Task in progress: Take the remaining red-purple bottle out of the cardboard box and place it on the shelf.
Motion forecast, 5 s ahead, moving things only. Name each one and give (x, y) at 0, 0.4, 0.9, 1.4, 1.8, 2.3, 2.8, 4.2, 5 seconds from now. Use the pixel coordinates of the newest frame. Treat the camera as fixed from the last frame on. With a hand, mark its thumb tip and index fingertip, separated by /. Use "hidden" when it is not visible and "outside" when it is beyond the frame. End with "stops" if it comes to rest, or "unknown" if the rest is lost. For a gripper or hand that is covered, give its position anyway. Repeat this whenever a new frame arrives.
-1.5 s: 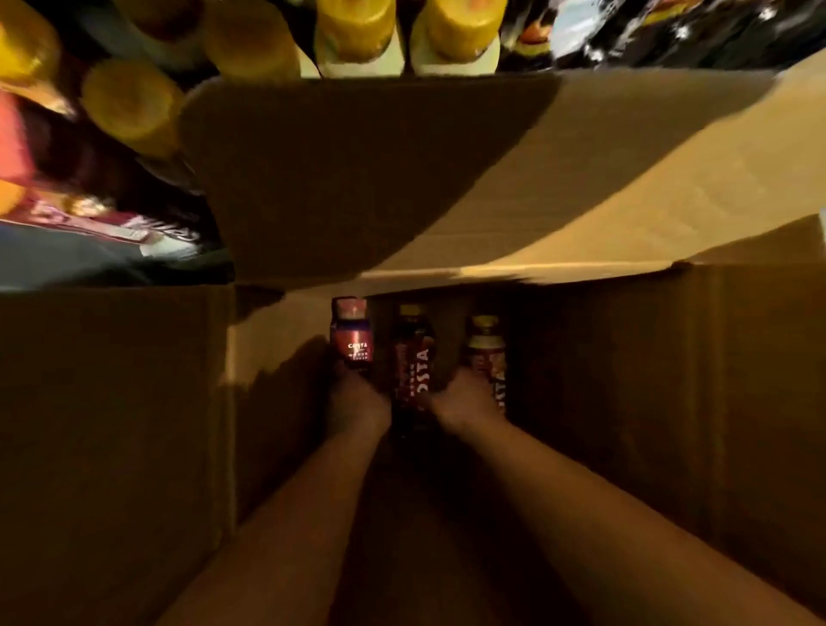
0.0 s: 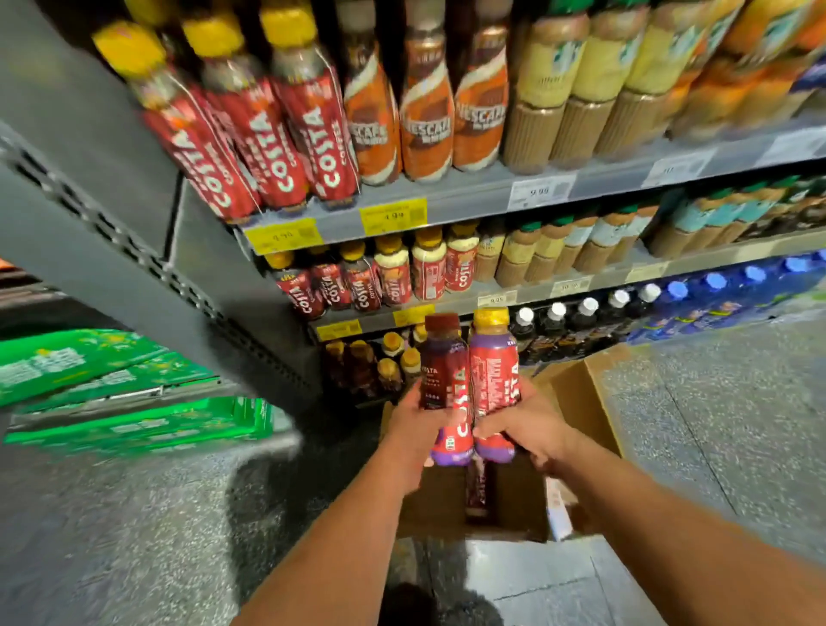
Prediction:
red-purple Costa bottle with red cap: (447, 390) (426, 230) outside hidden hidden hidden hidden hidden hidden
red-purple Costa bottle with yellow cap: (494, 385) (513, 204) hidden hidden hidden hidden hidden hidden hidden
left hand: (471, 421)/(457, 387) (486, 270)/(462, 205) unknown
right hand: (478, 443)/(478, 399) (498, 316)/(490, 228) unknown

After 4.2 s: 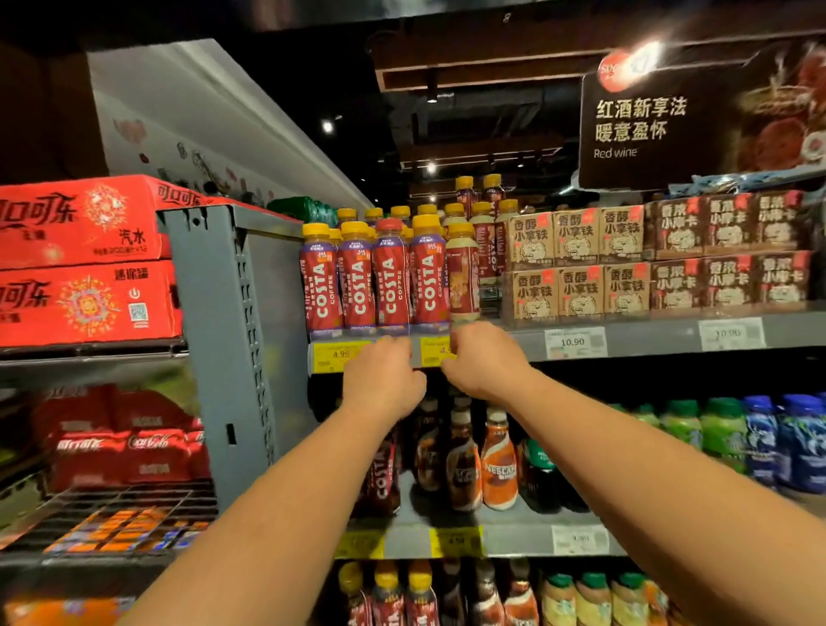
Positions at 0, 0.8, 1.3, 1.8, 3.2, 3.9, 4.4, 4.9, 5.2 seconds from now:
red-cream Costa bottle with yellow cap: hidden outside outside outside outside (498, 606) (471, 399) (481, 254) (479, 262)
left hand: (415, 362)/(407, 355) outside outside outside outside (514, 618)/(505, 594) (479, 396)/(467, 396) (425, 250)/(445, 272) (425, 252)/(448, 272)
right hand: (447, 356)/(455, 354) outside outside outside outside outside/(512, 623) (459, 430)/(486, 415) (449, 267)/(488, 256) (452, 271)/(490, 260)

